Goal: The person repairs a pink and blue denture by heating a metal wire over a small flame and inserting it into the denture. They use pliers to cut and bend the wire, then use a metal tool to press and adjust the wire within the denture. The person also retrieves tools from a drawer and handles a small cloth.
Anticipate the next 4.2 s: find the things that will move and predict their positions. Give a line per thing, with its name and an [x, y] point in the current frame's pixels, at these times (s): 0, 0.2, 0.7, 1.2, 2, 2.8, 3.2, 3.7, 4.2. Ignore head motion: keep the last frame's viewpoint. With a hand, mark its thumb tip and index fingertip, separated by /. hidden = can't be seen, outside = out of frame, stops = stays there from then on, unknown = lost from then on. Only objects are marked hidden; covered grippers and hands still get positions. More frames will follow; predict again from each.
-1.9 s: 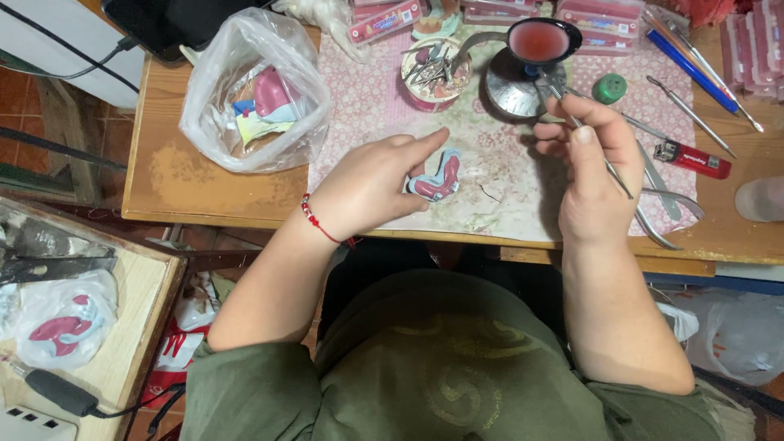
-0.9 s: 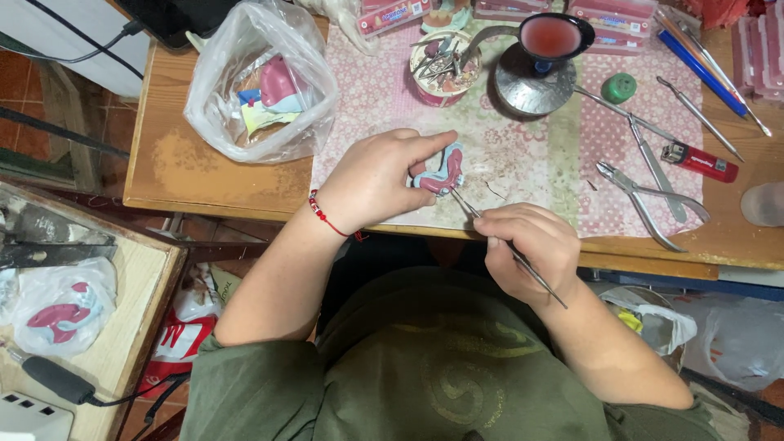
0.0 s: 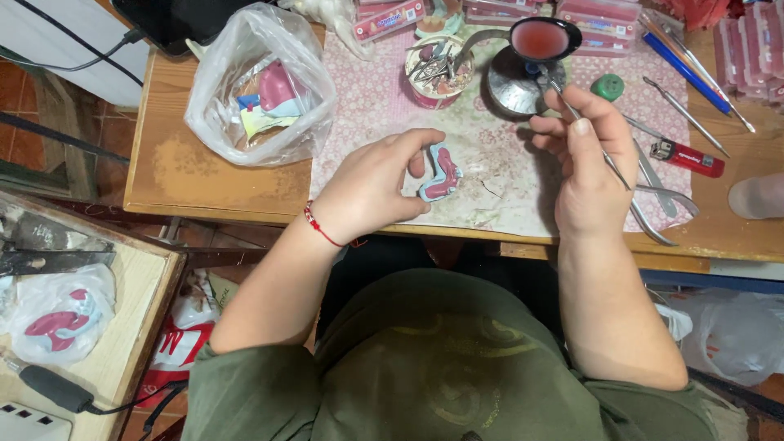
blue dental model with pink wax: [441, 174] [442, 175] [440, 169] [439, 168] [438, 168] [438, 170] [440, 169] [441, 166] [431, 161]
thin metal wax spatula: [588, 135] [587, 135] [541, 225] [497, 246] [534, 242] hidden hidden hidden hidden
steel pliers: [655, 206] [655, 206] [655, 206] [655, 206] [655, 206] [634, 177] [729, 47] [691, 66] [728, 75]
flat steel scalpel: [657, 184] [657, 184] [657, 184] [657, 184] [657, 184] [657, 184] [657, 184] [657, 184] [640, 143]
left hand: [422, 210]/[439, 135] [424, 214]/[438, 141] [425, 205]/[433, 136] [425, 205]/[431, 139] [426, 204]/[432, 132] [425, 205]/[430, 136] [425, 204]/[429, 136] [425, 201]/[432, 132] [422, 199]/[425, 128]
right hand: [578, 121]/[567, 94] [578, 122]/[568, 93] [521, 204]/[515, 197] [477, 232]/[466, 229] [525, 249]/[500, 236] [616, 186]/[632, 186] [702, 82]/[720, 85] [703, 71]/[693, 61] [647, 139]/[649, 135]

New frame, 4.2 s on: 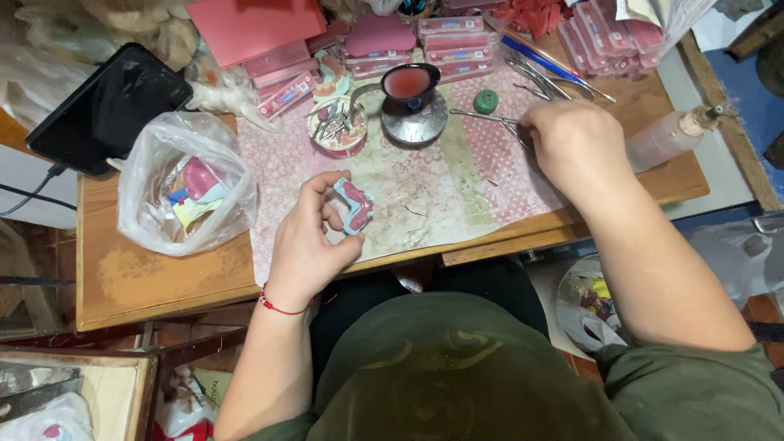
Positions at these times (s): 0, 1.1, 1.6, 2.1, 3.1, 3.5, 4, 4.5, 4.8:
blue dental model with pink wax: [354, 205] [356, 210] [351, 208] [311, 193] [354, 165] [345, 159] [349, 161] [355, 166] [360, 168]
metal wax carver with textured handle: hidden hidden [562, 60] [528, 111] [483, 82] [503, 134] [487, 124] [494, 106] [479, 90]
flat steel scalpel: [521, 141] [536, 165] stops
left hand: [357, 240]/[340, 178] [357, 243]/[343, 182] [355, 243]/[342, 182] [328, 228]/[296, 158] [369, 198]/[346, 126] [364, 188]/[332, 117] [366, 189]/[341, 128] [373, 188]/[355, 140] [371, 194]/[356, 142]
right hand: [534, 133]/[534, 130] [559, 111]/[555, 107] [574, 48]/[583, 36] [508, 109]/[488, 108] [481, 47]/[484, 90] [501, 108]/[484, 139] [487, 114]/[476, 118] [505, 94]/[491, 102] [485, 75]/[475, 84]

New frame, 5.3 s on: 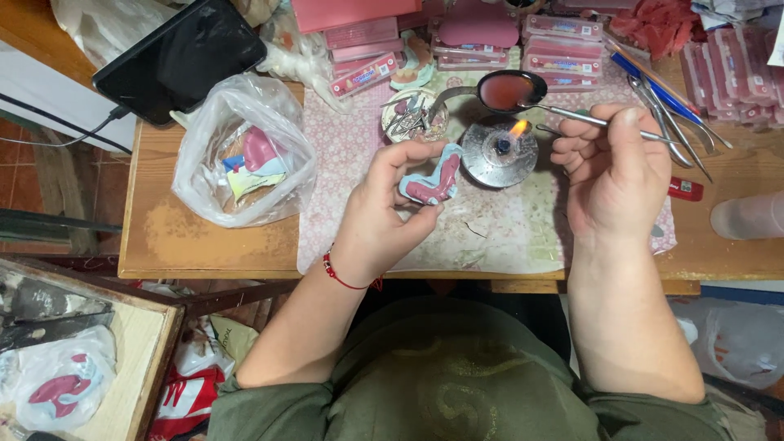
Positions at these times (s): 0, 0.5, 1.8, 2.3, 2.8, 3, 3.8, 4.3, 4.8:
metal wax carver with textured handle: [597, 121] [589, 146] [546, 188] [550, 192] [551, 198] [551, 198] [583, 177] [604, 138] [534, 217]
right hand: [627, 110]/[599, 112] [608, 134]/[584, 138] [554, 182]/[541, 181] [549, 188]/[535, 185] [557, 198]/[546, 192] [557, 199]/[546, 193] [593, 175]/[575, 172] [625, 132]/[591, 129] [542, 218]/[519, 207]

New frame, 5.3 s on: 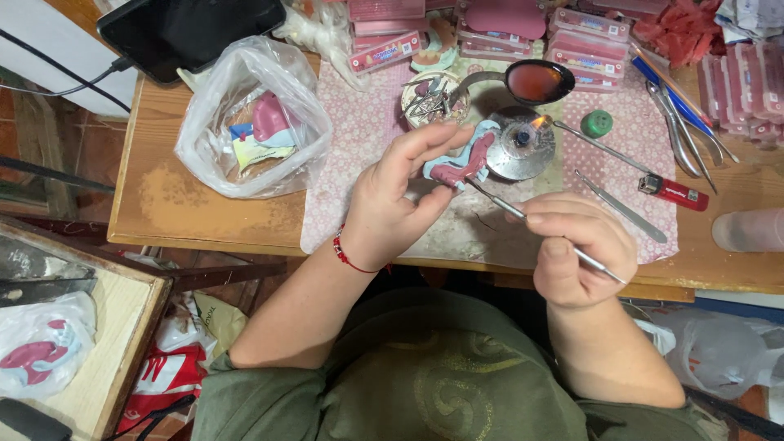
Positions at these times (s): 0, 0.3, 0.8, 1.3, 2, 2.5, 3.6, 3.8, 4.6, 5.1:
blue dental model with pink wax: [463, 160] [460, 156] [466, 165] [477, 170] stops
metal wax carver with textured handle: [545, 229] [538, 238] [637, 129] [623, 154] [557, 222] [558, 219] [641, 146] [572, 213] [561, 219] [567, 214]
left hand: [442, 189]/[449, 134] [445, 189]/[447, 134] [458, 192]/[453, 135] [465, 189]/[467, 146] [461, 184]/[465, 145] [462, 185]/[463, 144] [462, 186]/[462, 137] [462, 187]/[463, 137] [458, 187]/[465, 142] [461, 186]/[465, 143]
right hand: [557, 237]/[535, 222] [545, 248]/[525, 231] [646, 121]/[619, 116] [647, 149]/[608, 141] [575, 223]/[554, 213] [567, 225]/[548, 211] [651, 137]/[624, 132] [586, 207]/[565, 195] [568, 216]/[548, 203] [576, 215]/[557, 202]

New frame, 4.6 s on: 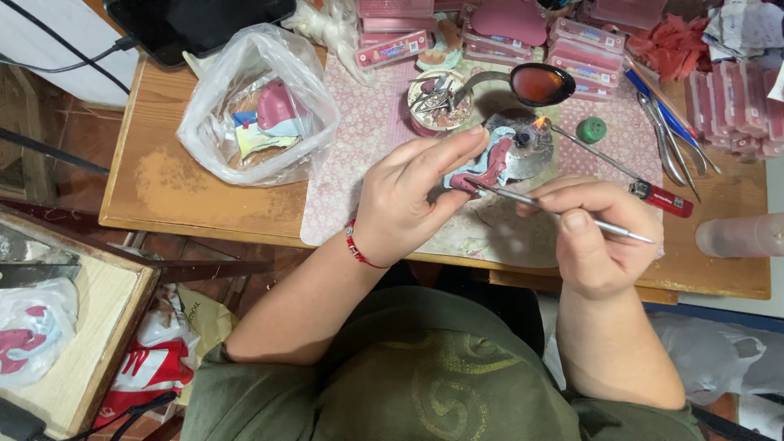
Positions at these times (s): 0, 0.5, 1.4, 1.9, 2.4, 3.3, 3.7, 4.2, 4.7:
blue dental model with pink wax: [484, 165] [484, 167] [472, 154] [286, 171] [228, 143] hidden hidden hidden hidden
metal wax carver with textured handle: [566, 213] [574, 210] [602, 189] [566, 213] stops
clear plastic bag with pink casts and paper: [257, 107] [257, 107] [257, 107] [257, 107] [253, 114] [263, 101] [237, 129] [238, 125] [232, 132]
left hand: [464, 182]/[475, 137] [466, 182]/[476, 138] [460, 186]/[466, 135] [315, 195]/[285, 162] [269, 178]/[208, 120] [227, 404]/[193, 385] outside outside outside
right hand: [571, 212]/[551, 200] [579, 211]/[560, 199] [595, 200]/[597, 193] [591, 200]/[590, 188] unknown

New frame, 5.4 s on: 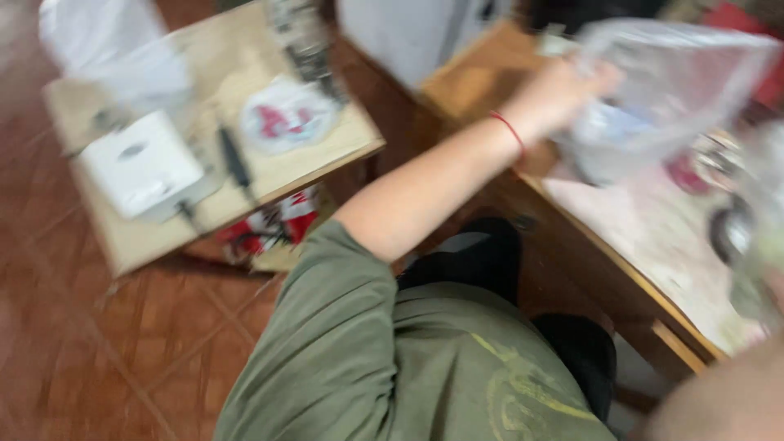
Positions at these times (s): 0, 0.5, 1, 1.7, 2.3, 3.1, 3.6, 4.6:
clear plastic bag with pink casts and paper: [396, 114] [285, 129] [226, 43] [251, 50] stops
clear plastic bag with blue casts: [655, 98] [631, 158] [631, 158] [631, 158] [567, 163] [538, 146] [556, 148] [630, 117]
plain light blue dental cast: hidden hidden hidden hidden [604, 170] [604, 170] [577, 163] [610, 149]
left hand: [611, 78]/[602, 92] [313, 192]/[304, 185] [311, 205]/[299, 193] [475, 161]/[477, 138] [580, 163]/[568, 161] [532, 140]/[545, 120] [544, 156]/[589, 127] [600, 172]/[625, 115]

